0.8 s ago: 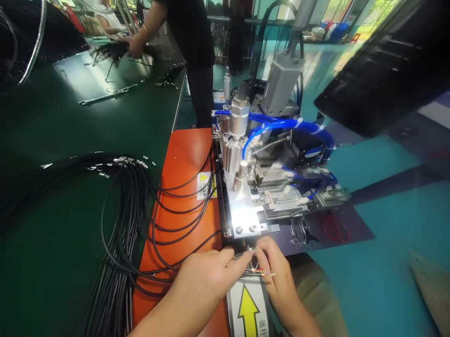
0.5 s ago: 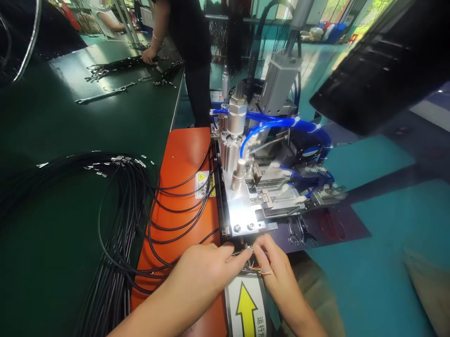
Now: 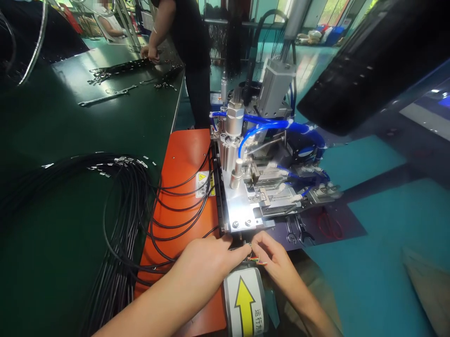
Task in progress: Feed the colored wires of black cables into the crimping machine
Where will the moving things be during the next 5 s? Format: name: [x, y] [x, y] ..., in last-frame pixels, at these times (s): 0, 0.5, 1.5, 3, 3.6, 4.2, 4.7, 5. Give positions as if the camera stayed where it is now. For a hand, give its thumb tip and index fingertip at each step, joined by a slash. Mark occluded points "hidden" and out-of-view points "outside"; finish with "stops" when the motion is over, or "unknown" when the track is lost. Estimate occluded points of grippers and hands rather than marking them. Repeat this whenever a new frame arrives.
black cable with colored wires: [159, 266] [159, 264] [170, 265] stops
black cable with colored wires: [153, 272] [150, 279] [146, 271] [157, 287] [170, 267] [175, 272] stops
black cable with colored wires: [146, 284] [149, 283] [145, 274] [155, 290] [161, 290] [163, 291] [165, 289] [166, 286]
left hand: [231, 257]/[249, 248] [216, 258]/[231, 249] [211, 252]/[224, 244] [234, 274]/[243, 281] [238, 262]/[242, 270] [240, 270]/[237, 284] [236, 270]/[238, 283] [233, 270]/[239, 281]
right hand: [253, 245]/[256, 256] [251, 245]/[255, 253] [277, 271]/[257, 262] [252, 269]/[252, 277] [247, 272]/[240, 277] [252, 261]/[249, 272] [251, 263]/[245, 269] [253, 258]/[252, 276]

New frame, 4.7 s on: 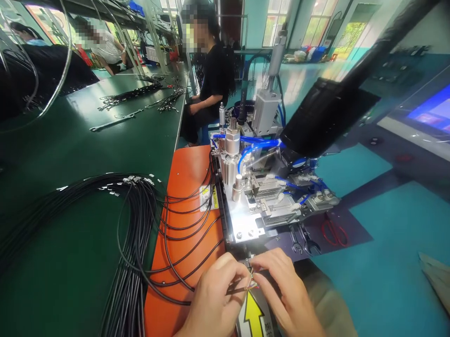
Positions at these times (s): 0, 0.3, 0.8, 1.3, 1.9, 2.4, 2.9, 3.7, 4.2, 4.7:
black cable with colored wires: [187, 286] [188, 283] [183, 271] [182, 271] [182, 271] [180, 270] [181, 269] [181, 269] [180, 268] [178, 265]
black cable with colored wires: [177, 302] [178, 299] [173, 292] [170, 291] [168, 291] [165, 289] [165, 288] [166, 288] [163, 291] [165, 280]
left hand: [244, 281]/[247, 294] [241, 280]/[247, 292] [239, 266]/[246, 273] [234, 265]/[252, 258] [236, 269]/[252, 257] [235, 263]/[253, 256] [236, 266]/[254, 256] [236, 264]/[254, 256] [240, 266]/[255, 257] [227, 265]/[232, 268]
right hand: [258, 273]/[253, 279] [259, 268]/[259, 287] [266, 258]/[260, 266] [264, 256]/[258, 262] [262, 254]/[259, 264] [259, 252]/[260, 264] [261, 253]/[260, 265] [260, 253]/[258, 264] [258, 253]/[260, 264] [255, 250]/[260, 264]

